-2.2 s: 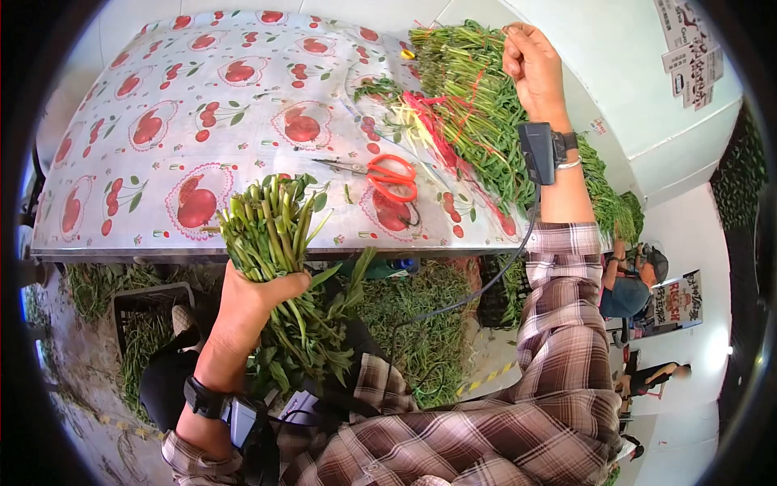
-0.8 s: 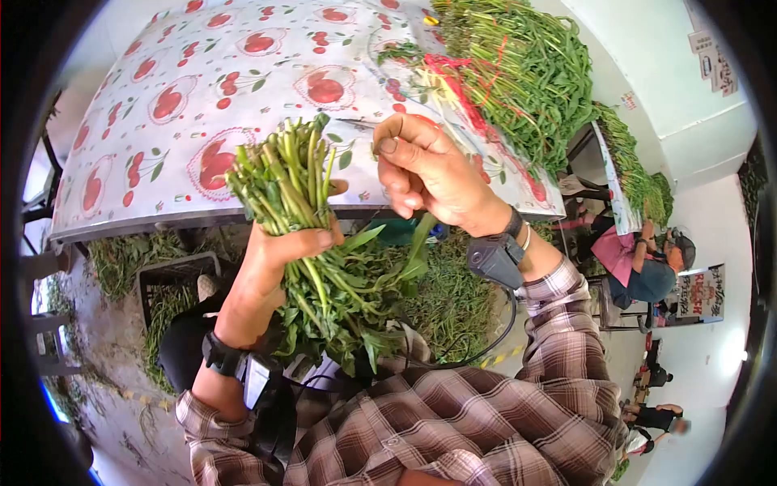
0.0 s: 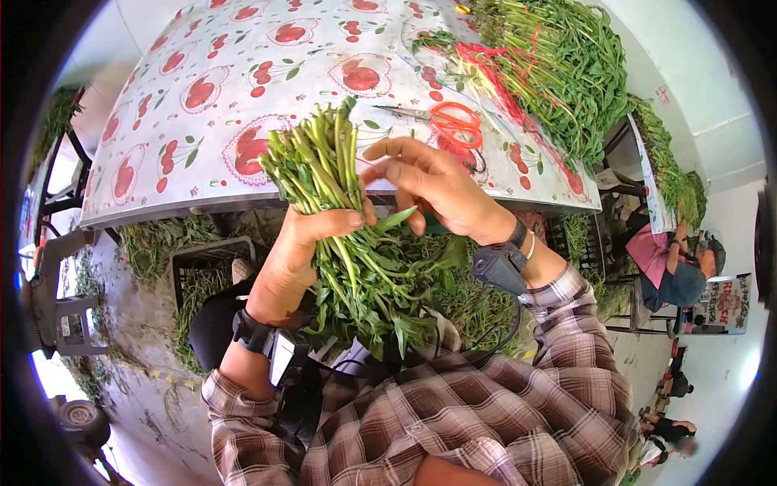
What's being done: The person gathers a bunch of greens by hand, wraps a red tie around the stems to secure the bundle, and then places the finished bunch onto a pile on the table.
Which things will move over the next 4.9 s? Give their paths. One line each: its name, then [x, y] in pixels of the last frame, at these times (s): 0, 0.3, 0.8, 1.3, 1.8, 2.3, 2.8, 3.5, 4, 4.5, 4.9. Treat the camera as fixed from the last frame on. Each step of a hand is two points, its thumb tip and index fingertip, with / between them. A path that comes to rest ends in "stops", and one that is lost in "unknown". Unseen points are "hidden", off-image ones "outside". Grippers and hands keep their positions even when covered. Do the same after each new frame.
bunch of leafy greens: [340, 237] [336, 233] [336, 231] [380, 262] [366, 261] [357, 254] [361, 292] [377, 265] [376, 268] [382, 289] [353, 310]
thin red tie: [367, 188] [396, 215] [513, 163] [490, 167] [463, 172] [429, 179] [411, 214] [389, 257] [382, 223] [402, 243] [424, 290]
left hand: [355, 217]/[362, 186] [339, 209]/[346, 181] [328, 200]/[338, 173] [390, 241]/[401, 198] [386, 242]/[393, 213] [375, 240]/[378, 201] [396, 261]/[394, 234] [392, 289]/[395, 264] [410, 243]/[402, 234] [418, 260]/[398, 248] [427, 302]/[407, 285]
right hand: [390, 168]/[371, 160] [415, 218]/[400, 215] [511, 148]/[504, 151] [416, 208]/[420, 204] [402, 216]/[400, 207] [464, 179]/[455, 172] [383, 227]/[396, 210] [399, 212]/[384, 216] [427, 229]/[423, 233] [428, 280]/[429, 280] [432, 297]/[432, 298]

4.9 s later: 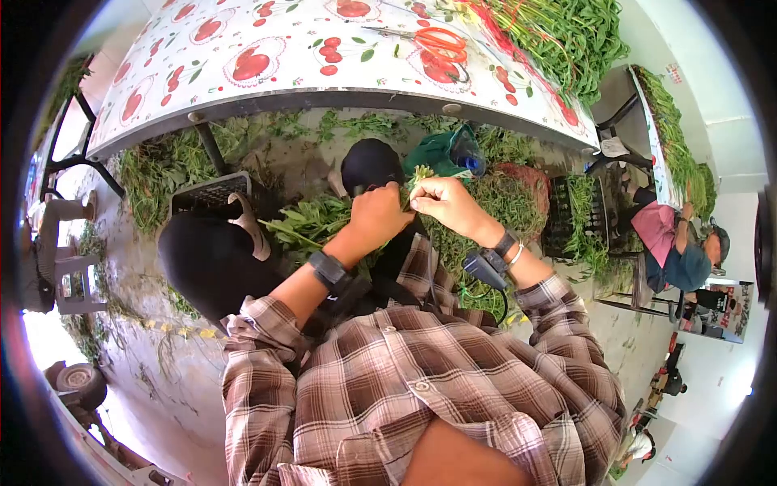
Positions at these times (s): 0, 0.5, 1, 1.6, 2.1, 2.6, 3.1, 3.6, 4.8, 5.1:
bunch of leafy greens: [334, 221] [335, 227] [343, 233] [347, 229] [346, 226] [343, 223] [347, 221] [351, 224] [357, 235] [362, 236]
thin red tie: [407, 200] [377, 186] [405, 194] [396, 185] [399, 185] [403, 183] [409, 183] [399, 184] [400, 192] [397, 192]
left hand: [411, 217]/[391, 199] [406, 219]/[394, 202] [410, 204]/[400, 173] [386, 172]/[377, 155] [393, 179]/[387, 173] [407, 188]/[404, 183] [399, 185]/[405, 182] [391, 182]/[388, 166] [389, 178]/[394, 173] [389, 183]/[392, 177]
right hand: [413, 204]/[414, 206] [418, 224]/[423, 227] [416, 198]/[415, 200] [404, 192]/[403, 192] [403, 182]/[404, 189] [406, 170]/[406, 178] [412, 173]/[398, 171] [403, 184]/[396, 177] [401, 178]/[402, 178] [401, 185]/[400, 186]

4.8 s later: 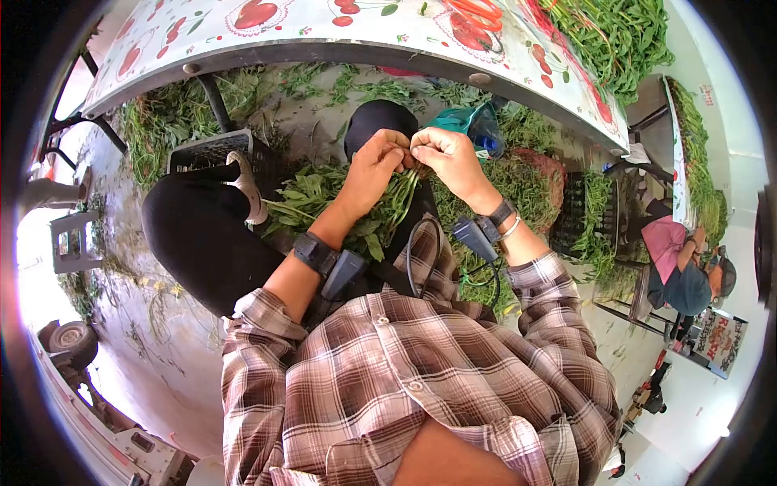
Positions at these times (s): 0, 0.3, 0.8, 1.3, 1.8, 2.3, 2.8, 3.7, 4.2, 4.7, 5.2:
bunch of leafy greens: [358, 209] [363, 210] [375, 208] [372, 203] [375, 205] [376, 207] [377, 206] [378, 207] [378, 204] stops
thin red tie: [412, 166] [408, 166] [416, 162] [415, 151] [415, 146] [418, 150] stops
left hand: [400, 149]/[406, 144] [400, 154]/[404, 149] [409, 164]/[405, 147] [408, 145]/[412, 129] [411, 146]/[417, 130] [407, 146]/[410, 131] [410, 149]/[409, 130] [408, 147]/[405, 129] [399, 142]/[399, 129] [398, 143]/[396, 140] [403, 132]/[407, 144]

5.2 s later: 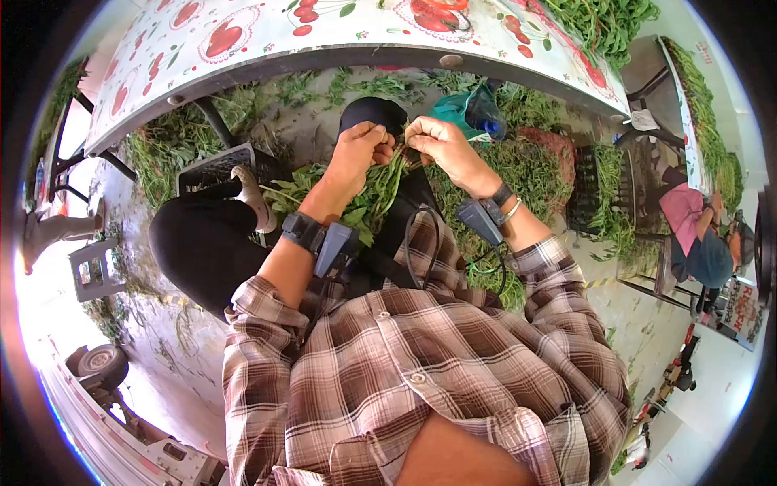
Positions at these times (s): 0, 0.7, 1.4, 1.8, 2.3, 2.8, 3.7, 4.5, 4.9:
thin red tie: [401, 146] [403, 148] [403, 151] [403, 150] [404, 161] [406, 163] [408, 155] [404, 155] [402, 154]
right hand: [409, 141]/[408, 144] [420, 145]/[413, 131] [417, 144]/[412, 138] [419, 146]/[414, 140] [445, 117]/[441, 120] [458, 112]/[454, 112] [428, 143]/[426, 131] [418, 152]/[420, 145] [414, 155]/[409, 144]

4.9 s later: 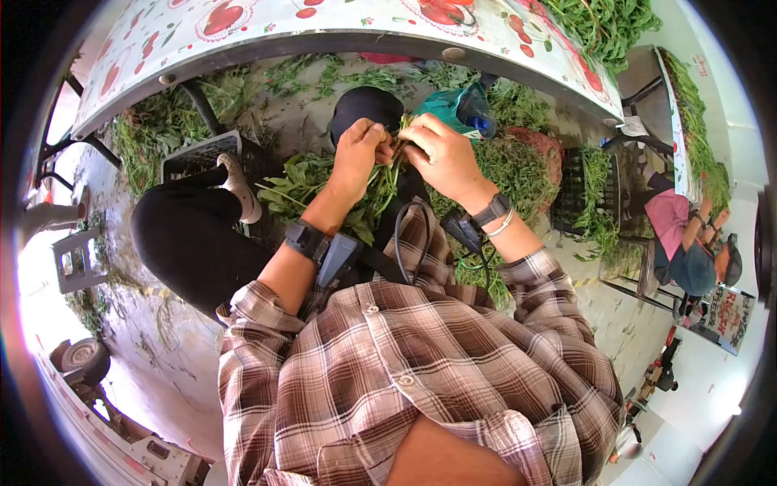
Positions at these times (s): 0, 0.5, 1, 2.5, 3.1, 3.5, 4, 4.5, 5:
thin red tie: [397, 146] [395, 150] [396, 151] [397, 143] [397, 148] [397, 155] [393, 143] [390, 134] [387, 134]
left hand: [380, 125]/[387, 136] [375, 123]/[383, 135] [378, 125]/[383, 137] [390, 155]/[389, 151] [388, 147]/[384, 146] [388, 152]/[385, 146] [384, 144]/[378, 139] [383, 130]/[383, 122] [382, 130]/[379, 122]
right hand: [409, 147]/[405, 136] [411, 151]/[410, 146] [413, 150]/[415, 146] [407, 146]/[399, 140] [412, 149]/[411, 144] [410, 159]/[408, 155] [402, 147]/[394, 137] [396, 131]/[389, 126] [388, 137]/[379, 128]

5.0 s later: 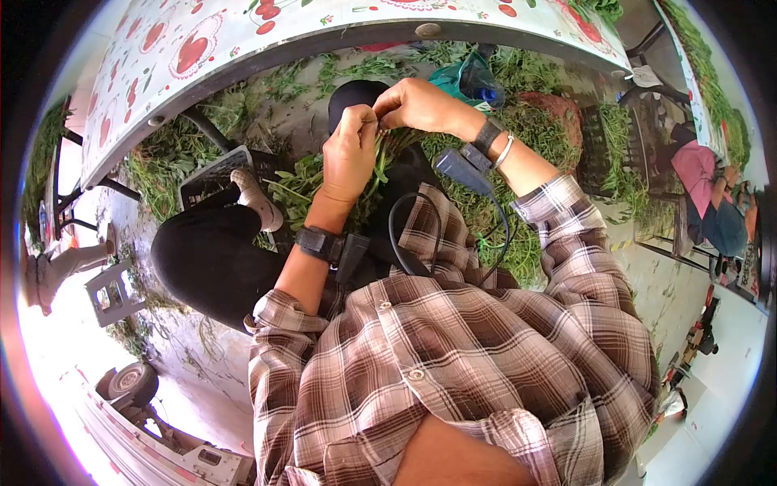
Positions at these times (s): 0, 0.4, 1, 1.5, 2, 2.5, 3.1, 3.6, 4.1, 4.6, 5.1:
left hand: [374, 122]/[369, 115] [372, 120]/[367, 115] [372, 120]/[365, 116] [367, 122]/[360, 117] [368, 122]/[362, 116] [365, 133]/[374, 120] [364, 140]/[375, 125] [375, 127]/[376, 127] [366, 129]/[357, 132] [375, 119]/[377, 129] [377, 119]/[376, 131]
right hand: [383, 128]/[372, 120] [386, 124]/[378, 121] [382, 127]/[378, 120] [385, 120]/[383, 119] [383, 136]/[379, 125] [386, 120]/[385, 121] [389, 136]/[381, 127] [387, 129]/[385, 125] [391, 129]/[395, 124] stops

